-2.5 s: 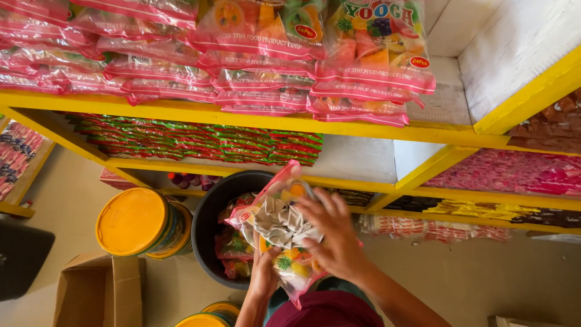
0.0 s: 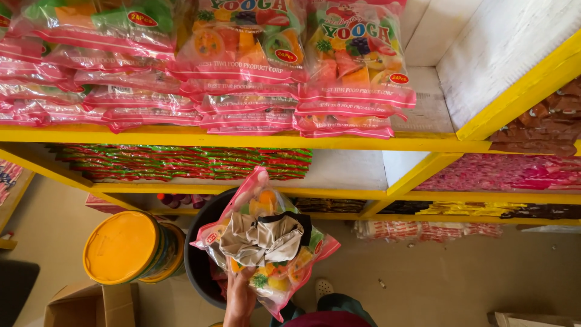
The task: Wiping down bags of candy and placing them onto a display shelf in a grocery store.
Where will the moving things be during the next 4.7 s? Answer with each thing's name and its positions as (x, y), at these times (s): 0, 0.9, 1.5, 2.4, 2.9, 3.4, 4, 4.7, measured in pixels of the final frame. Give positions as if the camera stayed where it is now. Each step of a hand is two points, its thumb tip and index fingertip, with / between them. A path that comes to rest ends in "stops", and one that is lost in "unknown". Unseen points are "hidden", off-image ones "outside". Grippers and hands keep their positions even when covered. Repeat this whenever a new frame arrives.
pink-edged Yooga candy bag: (266, 245) (299, 244) (300, 259) (290, 246) (284, 244) (283, 250) (300, 265) (291, 243)
beige wiping cloth: (263, 239) (304, 235) (308, 220) (292, 245) (308, 236) (312, 219) (319, 215) (281, 229)
left hand: (252, 274)/(242, 241) (292, 267)/(283, 231) (305, 288)/(297, 252) (294, 278)/(286, 249) (294, 275)/(271, 250) (292, 283)/(278, 252) (272, 257)/(293, 249) (277, 249)/(291, 234)
right hand: (409, 321)/(413, 325) (354, 245)/(341, 212) (308, 218)/(308, 212) (294, 260)/(292, 237) (306, 245)/(309, 217) (309, 233)/(312, 210) (316, 223)/(313, 210) (282, 246)/(283, 225)

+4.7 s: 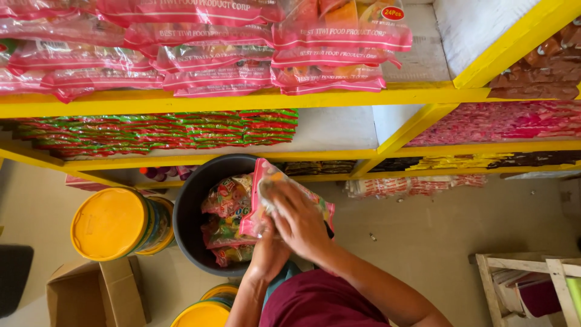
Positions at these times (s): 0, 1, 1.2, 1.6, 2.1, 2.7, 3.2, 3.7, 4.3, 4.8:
pink-edged Yooga candy bag: (283, 209) (287, 213) (282, 199) (284, 192) (290, 214) (287, 216) (288, 192) (280, 192) (285, 201) (285, 191)
beige wiping cloth: (271, 195) (308, 171) (289, 213) (289, 217) (324, 183) (324, 182) (282, 218) (281, 229) (299, 191) (295, 211)
left hand: (269, 217)/(283, 200) (265, 223)/(279, 221) (260, 217)/(285, 202) (257, 215)/(279, 202) (252, 214)/(274, 204) (281, 233)/(288, 224) (277, 225)/(270, 209) (278, 229)/(259, 210) (290, 227)/(277, 201) (288, 227)/(270, 194)
right hand: (273, 213)/(273, 191) (306, 189)/(301, 177) (289, 229)/(286, 203) (292, 238)/(289, 212) (324, 190)/(317, 176) (320, 194)/(321, 189) (276, 240)/(274, 216) (278, 248)/(275, 225) (301, 198)/(296, 196) (300, 227)/(295, 203)

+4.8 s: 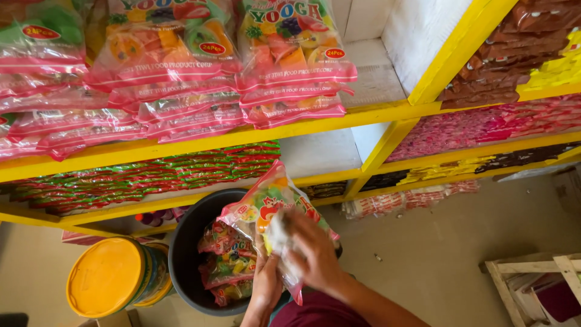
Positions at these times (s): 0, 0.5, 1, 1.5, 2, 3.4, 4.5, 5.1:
pink-edged Yooga candy bag: (272, 218) (283, 229) (272, 220) (252, 219) (257, 225) (258, 238) (270, 261) (263, 261)
beige wiping cloth: (280, 234) (319, 196) (271, 246) (304, 232) (313, 229) (317, 196) (294, 232) (297, 230)
left hand: (279, 252)/(259, 223) (265, 251)/(280, 238) (276, 245)/(279, 239) (265, 246)/(268, 232) (273, 256)/(258, 253) (275, 271)/(270, 246) (275, 242)/(276, 239) (270, 241)/(267, 236)
right hand: (286, 249)/(280, 227) (317, 198)/(313, 187) (275, 257)/(265, 238) (300, 243)/(301, 229) (314, 235)/(300, 236) (313, 199)/(308, 195) (297, 251)/(289, 240) (296, 249)/(291, 232)

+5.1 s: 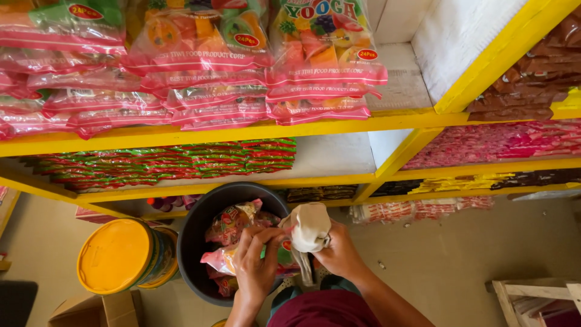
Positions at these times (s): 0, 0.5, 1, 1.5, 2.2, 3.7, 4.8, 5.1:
pink-edged Yooga candy bag: (272, 254) (272, 249) (292, 243) (297, 243) (293, 245) (310, 247) (293, 252) (284, 242)
beige wiping cloth: (309, 227) (320, 234) (314, 234) (335, 229) (341, 212) (354, 190) (288, 203) (281, 231)
left hand: (281, 236)/(278, 231) (283, 235)/(280, 231) (298, 242)/(300, 237) (296, 238)/(294, 236) (288, 249)/(287, 250) (298, 238)/(307, 222) (270, 240)/(285, 258) (267, 243)/(278, 247)
right hand: (306, 246)/(302, 229) (323, 251)/(316, 230) (321, 246)/(318, 231) (345, 236)/(339, 221) (335, 223)/(336, 216) (354, 205)/(357, 192) (286, 208)/(286, 189) (282, 245)/(274, 223)

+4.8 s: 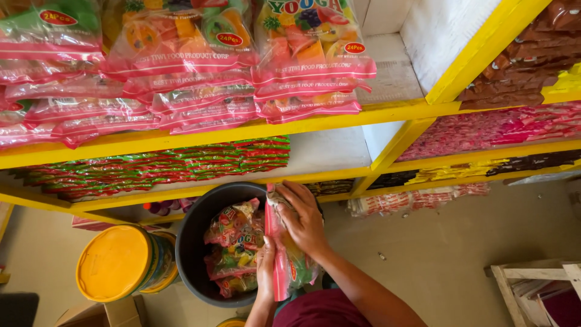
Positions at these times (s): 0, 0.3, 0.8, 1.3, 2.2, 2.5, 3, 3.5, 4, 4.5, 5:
pink-edged Yooga candy bag: (290, 250) (282, 240) (265, 228) (267, 227) (279, 249) (275, 244) (282, 247) (293, 256) (273, 226) (267, 223) (261, 232)
beige wiping cloth: (281, 202) (275, 230) (272, 241) (302, 213) (297, 199) (284, 215) (286, 209) (275, 202) (319, 228) (299, 246) (284, 254)
left hand: (267, 239)/(283, 256) (265, 242)/(276, 246) (237, 230)/(252, 224) (230, 225)/(233, 214) (246, 234)/(257, 223) (240, 239)/(249, 230) (255, 238)/(255, 225) (270, 234)/(288, 231) (231, 227)/(242, 216) (231, 221)/(249, 204) (229, 233)/(249, 218)
right hand: (279, 207)/(278, 188) (277, 244)/(268, 223) (275, 254)/(265, 228) (302, 229)/(298, 205) (305, 188)/(294, 169) (279, 224)/(276, 204) (286, 214)/(286, 196) (273, 210)/(273, 191) (318, 233)/(321, 215) (297, 255)/(297, 236) (279, 277)/(271, 256)

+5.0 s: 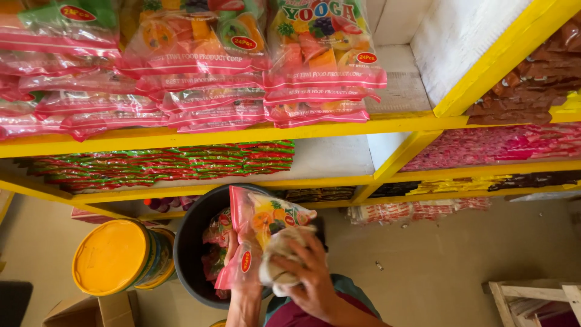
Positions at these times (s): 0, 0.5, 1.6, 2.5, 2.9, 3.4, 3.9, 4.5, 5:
pink-edged Yooga candy bag: (261, 234) (280, 249) (302, 252) (290, 247) (278, 269) (293, 267) (292, 272) (276, 270) (265, 277)
beige wiping cloth: (284, 259) (287, 241) (351, 215) (350, 240) (302, 260) (330, 250) (317, 272) (324, 258) (321, 266)
left hand: (230, 233)/(250, 220) (262, 238)/(279, 227) (266, 253)/(269, 247) (299, 242)/(298, 236) (291, 260)/(293, 257) (291, 258)/(291, 254) (300, 271)/(303, 265) (291, 269)/(297, 257) (265, 254)/(264, 252)
right hand: (277, 281)/(271, 260) (289, 252)/(280, 226) (358, 218)/(346, 215) (347, 258)/(374, 215) (310, 268)/(297, 247) (330, 245)/(331, 239) (319, 280)/(311, 255) (337, 269)/(318, 242) (331, 272)/(314, 254)

